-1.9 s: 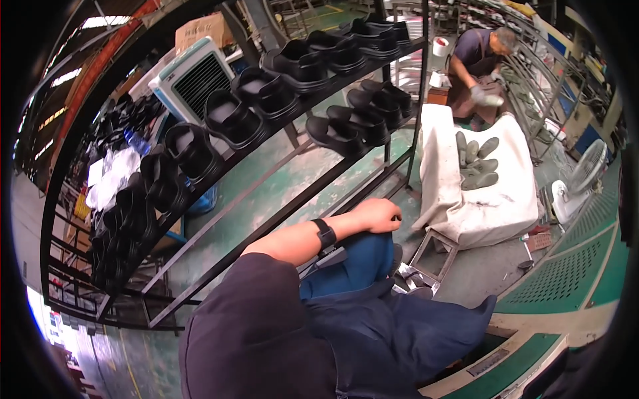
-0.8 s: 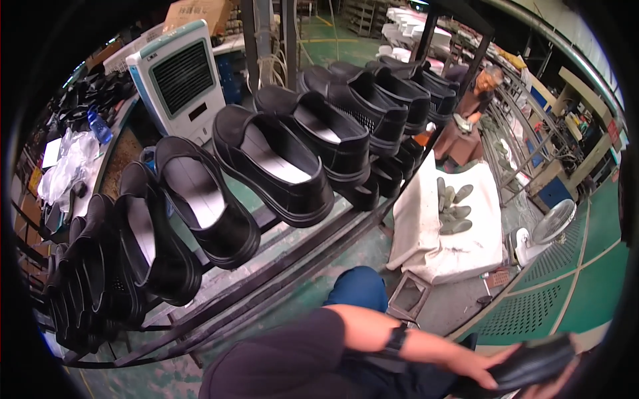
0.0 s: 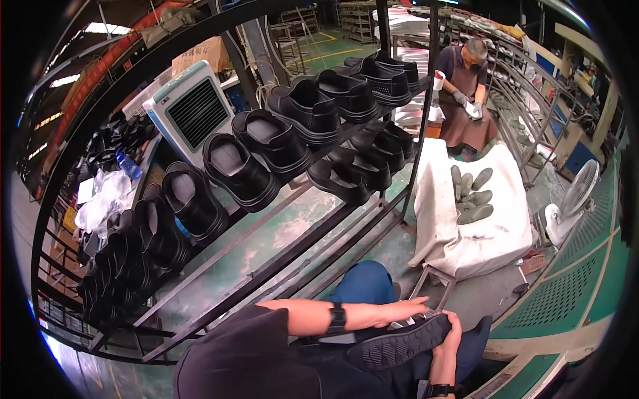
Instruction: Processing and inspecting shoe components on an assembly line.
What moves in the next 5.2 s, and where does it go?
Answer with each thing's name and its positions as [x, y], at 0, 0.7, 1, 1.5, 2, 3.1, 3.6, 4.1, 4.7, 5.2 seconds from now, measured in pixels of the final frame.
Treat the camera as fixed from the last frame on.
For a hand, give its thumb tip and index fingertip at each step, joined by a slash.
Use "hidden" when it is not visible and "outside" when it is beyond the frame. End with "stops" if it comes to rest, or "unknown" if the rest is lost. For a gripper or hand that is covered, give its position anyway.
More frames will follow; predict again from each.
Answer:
black slip-on shoe: [401, 342] [401, 348] [397, 345] [391, 338] [383, 344] [406, 344] [404, 271] [347, 276] [329, 289] [304, 195]
olive green shoe last: hidden hidden hidden hidden hidden hidden [446, 310] [495, 194] [486, 238] [486, 238]
left hand: [426, 309]/[425, 298] [439, 308]/[437, 314] [437, 309]/[438, 312] [438, 300]/[439, 313] [426, 309]/[429, 316] [397, 345]/[396, 327] [352, 306]/[401, 284] [303, 319]/[331, 269] [342, 315]/[334, 301] [329, 215]/[325, 207]
right hand: [452, 315]/[445, 311] [457, 317]/[446, 319] [451, 316]/[440, 316] [434, 310]/[423, 309] [427, 316]/[417, 314] [469, 302]/[449, 300] [478, 346]/[439, 324] [458, 255]/[433, 252] [356, 292]/[347, 282] [391, 291]/[378, 286]

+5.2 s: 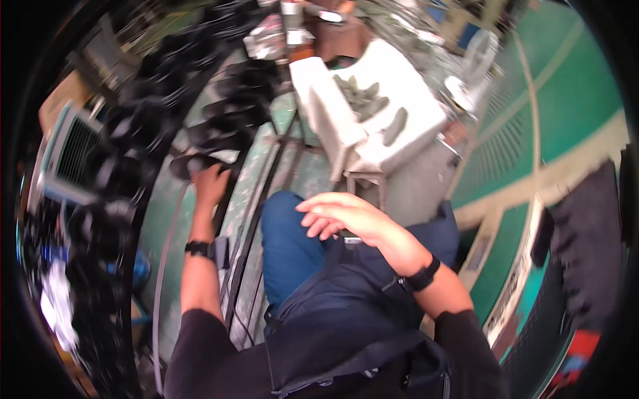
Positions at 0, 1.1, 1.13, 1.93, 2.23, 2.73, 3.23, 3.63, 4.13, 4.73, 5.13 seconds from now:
black slip-on shoe: hidden [575, 298] [573, 298] [569, 309] [565, 314] [550, 254] [362, 244] [352, 248] [349, 253] [365, 241] [359, 254]
olive green shoe last: hidden hidden hidden [557, 311] [562, 294] [566, 196] hidden hidden hidden hidden hidden
left hand: [228, 172]/[222, 166] [304, 185]/[300, 177] [307, 184]/[303, 176] [313, 195]/[313, 186] [371, 209]/[378, 197] [463, 313]/[509, 223] [344, 233]/[363, 241] [362, 187]/[360, 187] [355, 198]/[363, 209] [355, 210]/[371, 221] [339, 239]/[367, 247]
right hand: [315, 207]/[302, 209] [586, 289]/[584, 293] [583, 288]/[584, 292] [565, 308]/[574, 311] [553, 319]/[578, 319] unknown

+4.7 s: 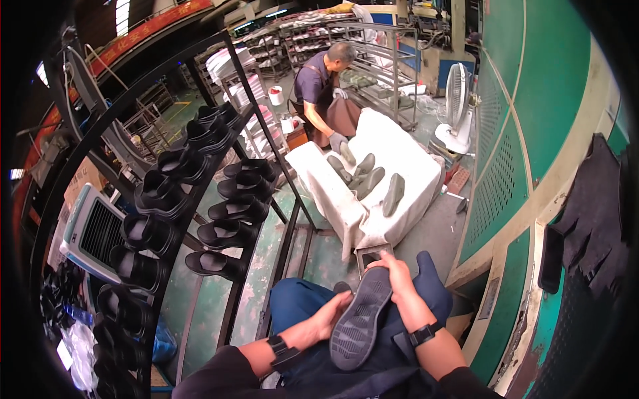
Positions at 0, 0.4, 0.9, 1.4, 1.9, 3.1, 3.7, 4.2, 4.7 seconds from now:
black slip-on shoe: [360, 317] [357, 327] [377, 310] [259, 306] [245, 307] hidden hidden [209, 296] [209, 296]
olive green shoe last: hidden hidden hidden [383, 164] [359, 173] stops
left hand: [350, 290]/[369, 296] [335, 318]/[365, 322] [317, 330]/[348, 303] [232, 335]/[274, 294] [248, 354]/[223, 299] [273, 281]/[276, 273] [310, 281]/[311, 275] [325, 283]/[323, 277] [323, 283]/[324, 276]
right hand: [381, 256]/[368, 268] [372, 256]/[357, 269] [389, 278]/[377, 282] [393, 198]/[361, 203] [314, 292]/[303, 310] [380, 232]/[374, 234] [607, 241]/[606, 236] [603, 227]/[597, 228] [589, 270]/[596, 274]

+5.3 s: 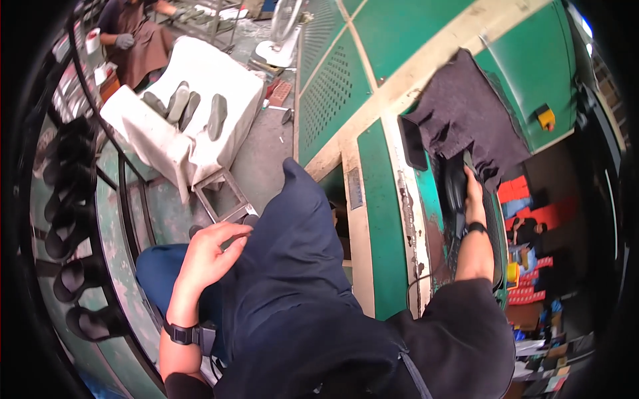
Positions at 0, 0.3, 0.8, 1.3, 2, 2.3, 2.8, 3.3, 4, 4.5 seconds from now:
black slip-on shoe: [452, 185] [486, 188] [254, 245] [243, 264] [254, 250] [251, 264] [239, 272] [239, 283] [242, 252] [235, 248]
left hand: [241, 239]/[246, 230] [312, 242]/[321, 200] [230, 243]/[243, 231] [219, 229]/[211, 220] [236, 213]/[238, 214] [231, 213]/[232, 209] [214, 205]/[231, 205] [224, 226]/[235, 218] [226, 262]/[242, 250] [207, 320]/[192, 259]
right hand: [465, 166]/[463, 173] [505, 187]/[500, 178] [272, 177]/[264, 183] [240, 200]/[235, 209] [257, 190]/[252, 200] [250, 197]/[245, 207] [222, 210]/[217, 219] [225, 225]/[219, 234] [240, 170]/[221, 186] [248, 197]/[234, 204]

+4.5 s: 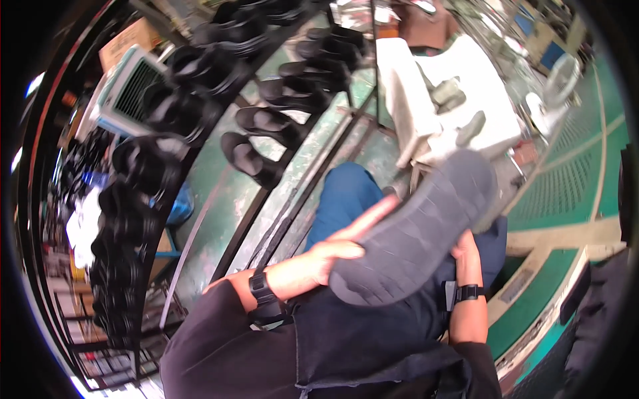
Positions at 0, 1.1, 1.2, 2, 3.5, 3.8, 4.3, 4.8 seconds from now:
black slip-on shoe: [414, 231] [319, 228] [299, 237] hidden [231, 190] stops
black slip-on shoe: hidden hidden hidden hidden hidden [579, 336] hidden [419, 247]
olive green shoe last: [489, 211] [473, 84] stops
left hand: [361, 248]/[389, 205] [348, 253]/[339, 224] [327, 251]/[315, 236] [316, 171]/[321, 160] [380, 184]/[379, 175] [381, 180]/[383, 174] [476, 325]/[538, 264] [409, 223]/[424, 240]
right hand: [453, 210]/[439, 204] [352, 200]/[330, 198] [338, 221]/[321, 222] [462, 141]/[443, 142] unknown

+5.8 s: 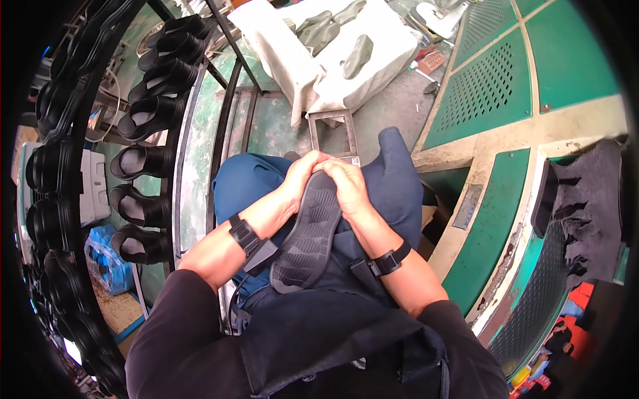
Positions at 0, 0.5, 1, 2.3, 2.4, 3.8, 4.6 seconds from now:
black slip-on shoe: [308, 231] [319, 216] [324, 225] [325, 239] [326, 239] [158, 315] hidden
left hand: [322, 155]/[333, 162] [308, 170]/[327, 181] [296, 223]/[323, 228] [295, 260]/[299, 216] [294, 262]/[299, 217] [185, 303]/[178, 307] [215, 178]/[210, 160]
right hand: [326, 166]/[315, 171] [350, 133]/[329, 146] [351, 131]/[329, 142] [345, 143]/[330, 140] [345, 146]/[330, 144] [230, 223]/[222, 227] [576, 131]/[555, 115]

